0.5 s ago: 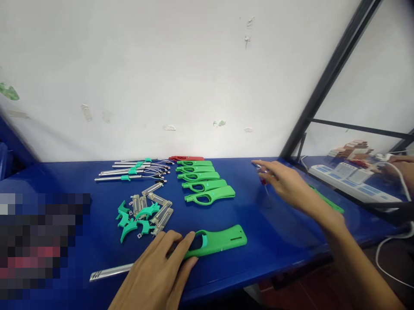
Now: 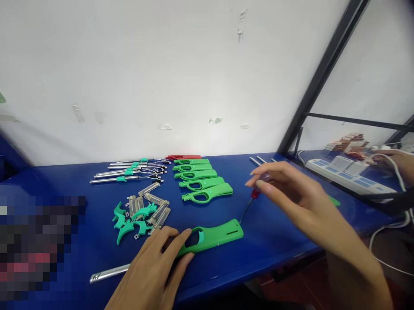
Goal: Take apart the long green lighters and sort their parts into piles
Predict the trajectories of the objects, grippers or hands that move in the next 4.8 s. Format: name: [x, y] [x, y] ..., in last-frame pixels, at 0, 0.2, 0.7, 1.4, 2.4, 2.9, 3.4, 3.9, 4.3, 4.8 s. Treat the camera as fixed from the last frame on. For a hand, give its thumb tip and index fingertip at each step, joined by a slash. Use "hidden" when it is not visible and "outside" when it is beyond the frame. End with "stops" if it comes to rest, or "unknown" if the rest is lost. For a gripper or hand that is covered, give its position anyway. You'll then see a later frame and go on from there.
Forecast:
small red-handled screwdriver: [254, 196] [246, 198] [250, 207] [251, 205] [247, 203] [248, 204] [248, 204] [242, 209] [244, 205] [243, 204]
right hand: [258, 185]/[252, 177] [245, 186]/[238, 180] [251, 191]/[246, 193] [253, 196]/[254, 196] [252, 194]/[247, 192] [251, 190]/[244, 188] [250, 194]/[245, 192] [241, 199]/[240, 201] [246, 197]/[245, 196] [247, 195]/[242, 189]

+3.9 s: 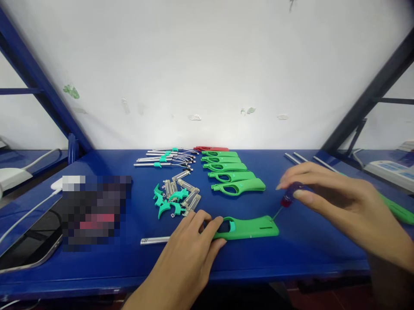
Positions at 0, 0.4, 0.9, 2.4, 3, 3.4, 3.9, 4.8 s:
long green lighter (main body): [239, 228] [239, 228] [239, 228] [239, 228] [241, 229] [240, 230] [239, 230] [257, 231]
small red-handled screwdriver: [285, 203] [288, 200] [288, 199] hidden [367, 220] hidden hidden hidden
left hand: [217, 236]/[225, 220] [218, 235]/[226, 220] [217, 234]/[225, 219] [218, 233]/[225, 218] [218, 233]/[226, 220] [216, 235]/[225, 223] [215, 236]/[225, 221] [202, 248]/[224, 225]
right hand: [285, 193]/[282, 196] [291, 192]/[290, 190] [292, 190]/[287, 182] [286, 198]/[279, 187] [269, 216]/[274, 223] [225, 189]/[227, 194] [177, 178]/[181, 179] [270, 252]/[291, 249]

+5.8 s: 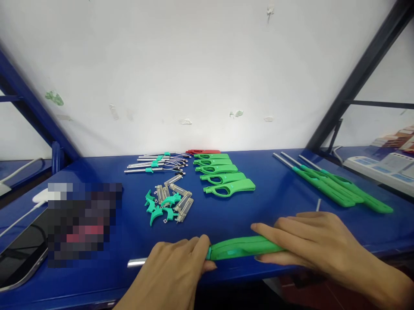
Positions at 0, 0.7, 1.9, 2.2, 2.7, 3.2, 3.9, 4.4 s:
long green lighter (main body): [239, 247] [240, 239] [231, 245] [233, 243] [237, 243] [237, 244] stops
green lighter cover half: hidden hidden [227, 240] [259, 211] [274, 207] stops
teal lighter trigger: hidden hidden [228, 245] [224, 242] [224, 242] [224, 244] [224, 244] [217, 233]
metal nozzle tube with wires: [139, 262] [142, 251] [143, 252] [141, 251] [146, 251] [146, 249] [145, 253] [141, 256]
left hand: [193, 252]/[208, 262] [195, 247]/[210, 246] [196, 239]/[203, 242] [192, 242]/[202, 241] [210, 233]/[216, 242] [209, 235]/[215, 243] [210, 235]/[215, 242] [202, 225]/[204, 234]
right hand: [266, 249]/[254, 232] [274, 243]/[249, 225] [224, 255]/[221, 238] [253, 224]/[246, 206] [262, 232]/[249, 221] [257, 238]/[246, 235] stops

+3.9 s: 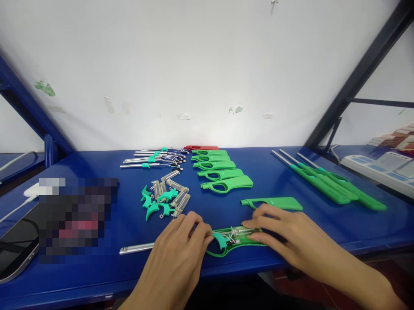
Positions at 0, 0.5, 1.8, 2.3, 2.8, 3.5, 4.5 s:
teal lighter trigger: [219, 239] [213, 229] [197, 217] stops
clear fuel tank: [243, 231] [243, 231] [236, 230] [219, 228] [220, 231] [212, 201] [215, 206]
metal nozzle tube with wires: [139, 248] [134, 252] [134, 252] [134, 252] [134, 252] [134, 252] [116, 265]
left hand: [206, 230]/[210, 238] [198, 221]/[200, 229] [210, 234]/[220, 233] [194, 229]/[205, 234] [194, 233]/[212, 240] [176, 216]/[186, 216] [188, 237]/[202, 238]
right hand: [252, 233]/[242, 232] [253, 232]/[241, 230] [249, 238]/[237, 229] [235, 236]/[221, 225] [236, 233]/[220, 226] [212, 203]/[213, 200] [234, 246]/[229, 234]

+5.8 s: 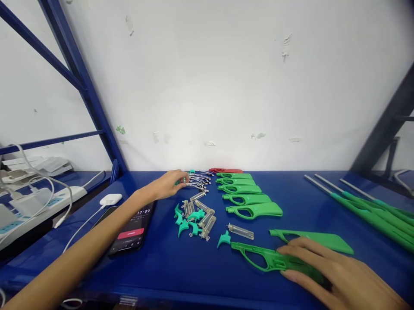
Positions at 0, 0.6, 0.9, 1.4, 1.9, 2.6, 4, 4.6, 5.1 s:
long green lighter (main body): [275, 259] [291, 264] [299, 262] [299, 262] [299, 262] [296, 266] [277, 227] stops
green lighter cover half: [310, 239] [310, 239] [310, 239] [306, 239] [302, 233] [300, 256] [277, 224] stops
clear fuel tank: [241, 232] [241, 232] [241, 232] [234, 230] [228, 229] hidden [225, 227] stops
metal nozzle tube with wires: hidden [185, 188] [171, 188] stops
long green lighter: [374, 221] [374, 221] [374, 221] [374, 221] [374, 221] [374, 221] [374, 221] [362, 213] [325, 236]
right hand: [287, 269]/[276, 251] [301, 270]/[289, 257] [327, 256]/[309, 241] [337, 248]/[321, 233] [338, 246]/[324, 232] [342, 277]/[321, 253] [336, 215]/[332, 209] [358, 219]/[362, 220] unknown

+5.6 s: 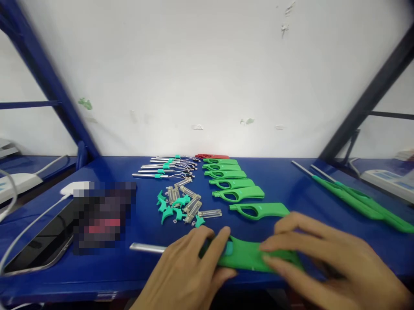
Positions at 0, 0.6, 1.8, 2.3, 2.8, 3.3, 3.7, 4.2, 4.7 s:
small red-handled screwdriver: hidden [299, 237] [292, 222] [291, 224] [284, 219] [284, 210] [287, 221] [283, 214] [284, 216]
long green lighter: [246, 256] [241, 244] [241, 239] [240, 239] [239, 237] [240, 237] [241, 239] stops
left hand: [228, 265]/[230, 232] [213, 253]/[225, 228] [219, 251]/[222, 229] [217, 255]/[222, 229] [218, 254]/[222, 230] stops
right hand: [274, 246]/[275, 259] [329, 183]/[345, 253] [326, 177]/[324, 232] [312, 175]/[323, 230] [288, 200]/[281, 216] [280, 200]/[258, 182] [289, 216]/[279, 209] [288, 199]/[274, 193] [283, 202]/[277, 202]

